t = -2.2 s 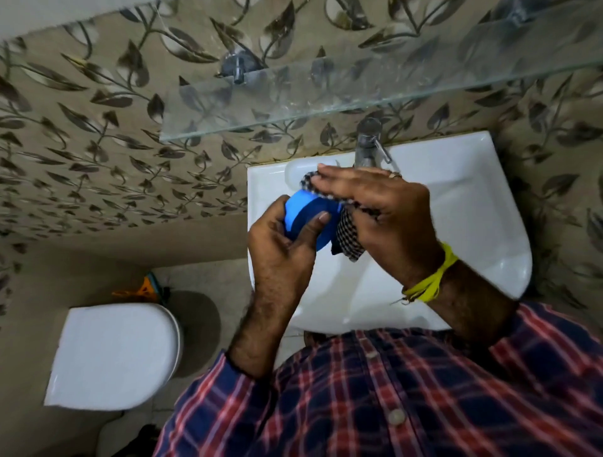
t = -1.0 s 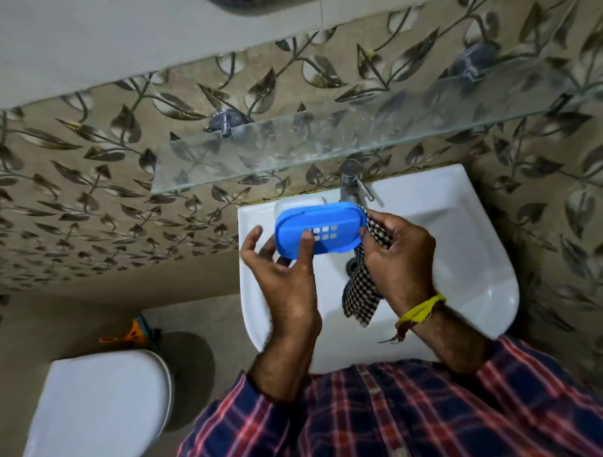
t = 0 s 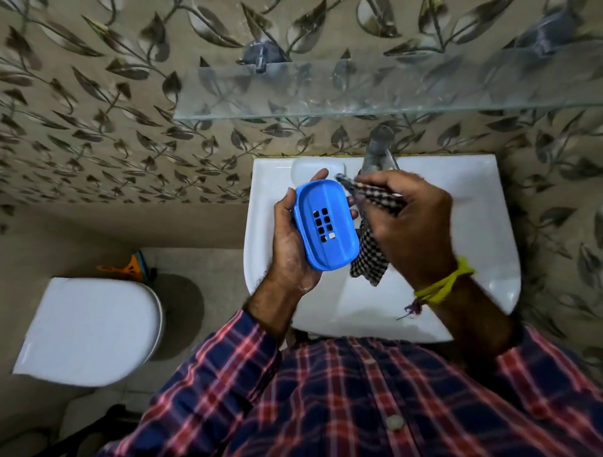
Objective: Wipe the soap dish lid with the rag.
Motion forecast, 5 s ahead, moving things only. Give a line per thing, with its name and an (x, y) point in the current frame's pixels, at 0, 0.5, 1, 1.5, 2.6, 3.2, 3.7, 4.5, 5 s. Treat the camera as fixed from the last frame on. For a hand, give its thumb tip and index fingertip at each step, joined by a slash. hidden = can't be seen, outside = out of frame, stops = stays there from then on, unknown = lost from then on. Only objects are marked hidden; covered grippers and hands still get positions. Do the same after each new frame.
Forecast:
blue slotted soap dish piece: (326, 225) (325, 217) (324, 214) (342, 223) (332, 233) (318, 230) (314, 211) (316, 215) (322, 217)
black and white checkered rag: (371, 236) (331, 241) (338, 252) (363, 203) (353, 214) (319, 227) (335, 245) (310, 242) (349, 243)
left hand: (300, 189)/(332, 181) (293, 185)/(332, 178) (291, 177)/(335, 172) (325, 179)/(349, 181) (310, 185)/(345, 188) (293, 188)/(326, 185) (281, 173)/(321, 168) (286, 176)/(323, 181) (296, 174)/(332, 185)
right hand: (363, 196)/(359, 178) (338, 234)/(315, 222) (344, 249)/(324, 244) (363, 198)/(357, 186) (346, 209)/(340, 193) (339, 230)/(317, 218) (353, 240)/(334, 237) (328, 240)/(311, 233) (335, 186)/(334, 183)

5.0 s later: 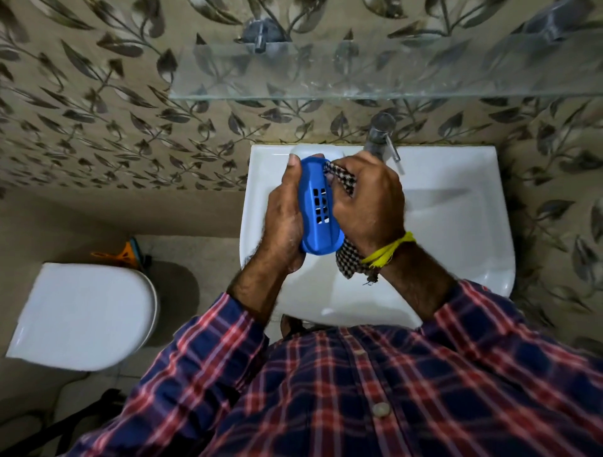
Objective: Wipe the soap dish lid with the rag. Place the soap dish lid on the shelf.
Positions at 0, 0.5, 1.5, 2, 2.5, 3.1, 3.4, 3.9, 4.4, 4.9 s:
blue slotted soap dish piece: (320, 205) (317, 199) (315, 222) (321, 201) (383, 155) (385, 66) (384, 68) (373, 66) stops
white soap dish piece with sticker: (316, 152) (316, 152) (316, 152) (316, 152) (316, 152) (316, 152) (316, 152) (316, 152) (309, 159) (335, 185)
black and white checkered rag: (348, 231) (365, 282) (392, 242) (385, 232) (407, 217) (414, 211) (406, 214) (405, 217) (411, 226) (416, 221)
left hand: (296, 159)/(333, 171) (291, 158)/(322, 158) (310, 186)/(322, 199) (331, 181)/(326, 179) (397, 191)/(374, 116) (399, 100)/(383, 25) (396, 100)/(379, 9) (307, 163)/(290, 158) (290, 165)/(291, 173) (316, 192)/(315, 182)
right hand: (335, 172)/(334, 169) (337, 230)/(339, 233) (391, 224)/(401, 211) (400, 209)/(398, 204) (430, 195)/(421, 189) (433, 182)/(426, 177) (426, 186)/(418, 180) (423, 192)/(419, 188) (431, 201)/(427, 198) (418, 194)/(426, 193)

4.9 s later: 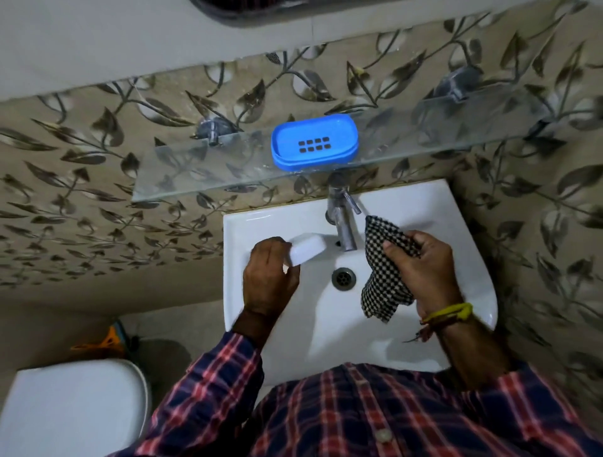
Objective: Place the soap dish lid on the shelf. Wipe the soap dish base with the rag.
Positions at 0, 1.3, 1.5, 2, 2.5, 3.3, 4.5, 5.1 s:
white soap dish piece with sticker: (303, 250) (333, 265) (335, 261) (340, 248) (337, 249) (328, 257) (324, 239) (324, 250)
black and white checkered rag: (386, 269) (367, 293) (363, 289) (371, 304) (362, 295) (361, 304) (342, 278) (351, 312)
left hand: (288, 255)/(286, 246) (318, 221)/(348, 224) (323, 218)/(353, 222) (322, 207)/(348, 216) (328, 199)/(345, 214) (310, 225)/(332, 235) (297, 206)/(324, 213) (293, 213)/(332, 226)
right hand: (382, 243)/(388, 242) (329, 247)/(324, 240) (331, 241)/(329, 237) (333, 262)/(328, 267) (327, 293)/(344, 292) (329, 258)/(330, 268) (319, 276)/(332, 275) (319, 286)/(310, 271)

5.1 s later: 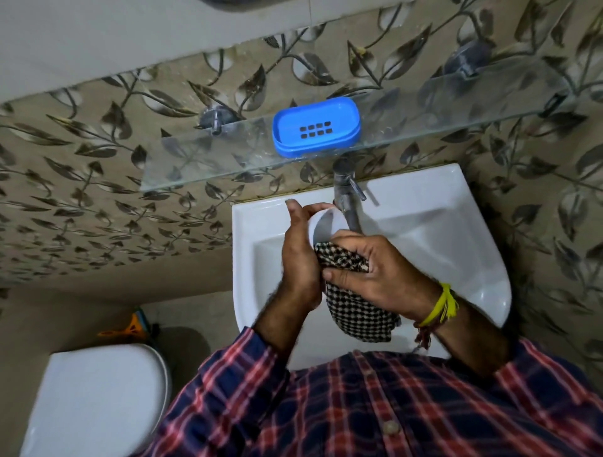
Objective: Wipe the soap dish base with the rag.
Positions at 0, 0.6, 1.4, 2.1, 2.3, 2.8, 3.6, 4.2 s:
white soap dish piece with sticker: (326, 236) (321, 245) (331, 252) (328, 257) (331, 258) (323, 250) (326, 257) (318, 260)
black and white checkered rag: (352, 297) (353, 286) (335, 244) (327, 242) (333, 262) (328, 288) (327, 246) (317, 262)
left hand: (294, 199)/(335, 212) (277, 191)/(335, 220) (305, 215)/(349, 211) (299, 222)/(344, 221) (298, 225)/(343, 225) (279, 210)/(334, 221) (302, 212)/(350, 222) (294, 218)/(336, 225)
right hand: (320, 271)/(311, 257) (324, 288)/(324, 275) (324, 252)/(317, 238) (321, 250)/(309, 231) (327, 266)/(311, 249) (340, 285)/(308, 285) (330, 250)/(329, 246) (307, 268)/(295, 261)

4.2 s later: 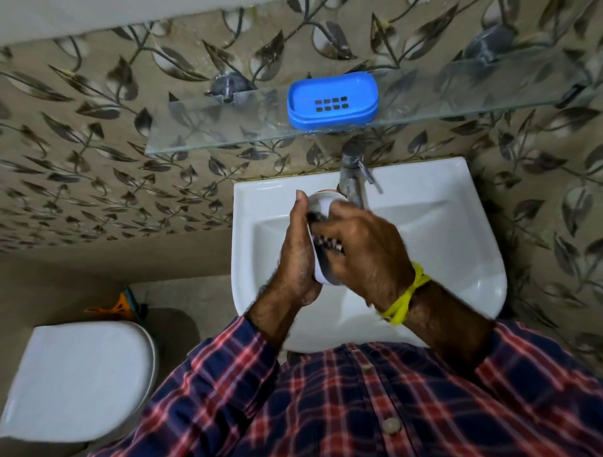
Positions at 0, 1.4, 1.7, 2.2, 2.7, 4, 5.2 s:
black and white checkered rag: (327, 237) (372, 204) (331, 223) (352, 216) (353, 207) (331, 207) (338, 204)
left hand: (304, 193)/(347, 204) (333, 215)/(337, 209) (323, 224)/(322, 221) (319, 215)/(320, 208) (329, 212)/(326, 212) (320, 219)/(312, 221) (326, 207)/(319, 212)
right hand: (316, 242)/(303, 236) (367, 209)/(355, 183) (343, 235)/(319, 206) (345, 218)/(336, 191) (354, 207)/(345, 186) (346, 202)/(322, 194) (342, 198)/(330, 179)

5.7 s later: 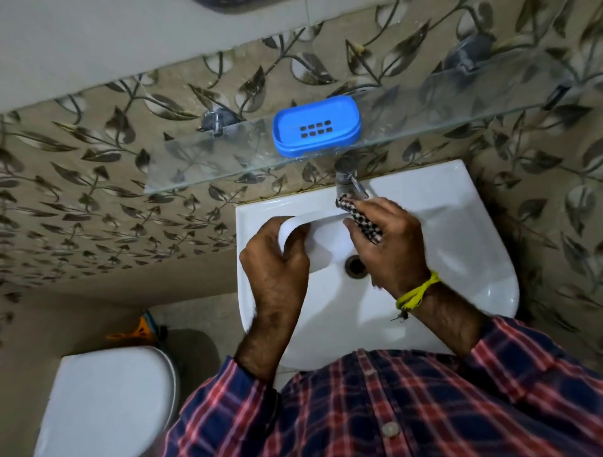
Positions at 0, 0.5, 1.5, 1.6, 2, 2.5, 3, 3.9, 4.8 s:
white soap dish piece with sticker: (316, 239) (320, 220) (313, 248) (311, 243) (304, 234) (302, 234) (308, 257) (289, 280) (285, 248)
black and white checkered rag: (361, 220) (359, 216) (325, 236) (318, 235) (323, 272) (321, 266) (318, 236) (282, 263) (334, 284)
left hand: (297, 225)/(299, 223) (285, 198)/(314, 208) (282, 220)/(325, 214) (279, 217)/(324, 208) (273, 208)/(321, 213) (274, 212)/(328, 212) (279, 226)/(330, 225) (305, 293)/(300, 277) (274, 228)/(289, 227)
right hand: (352, 218)/(350, 198) (359, 208)/(355, 190) (333, 239)/(309, 220) (326, 236)/(304, 219) (333, 270)/(307, 259) (334, 263)/(305, 255) (321, 243)/(300, 220) (299, 263)/(273, 265) (316, 249)/(306, 240)

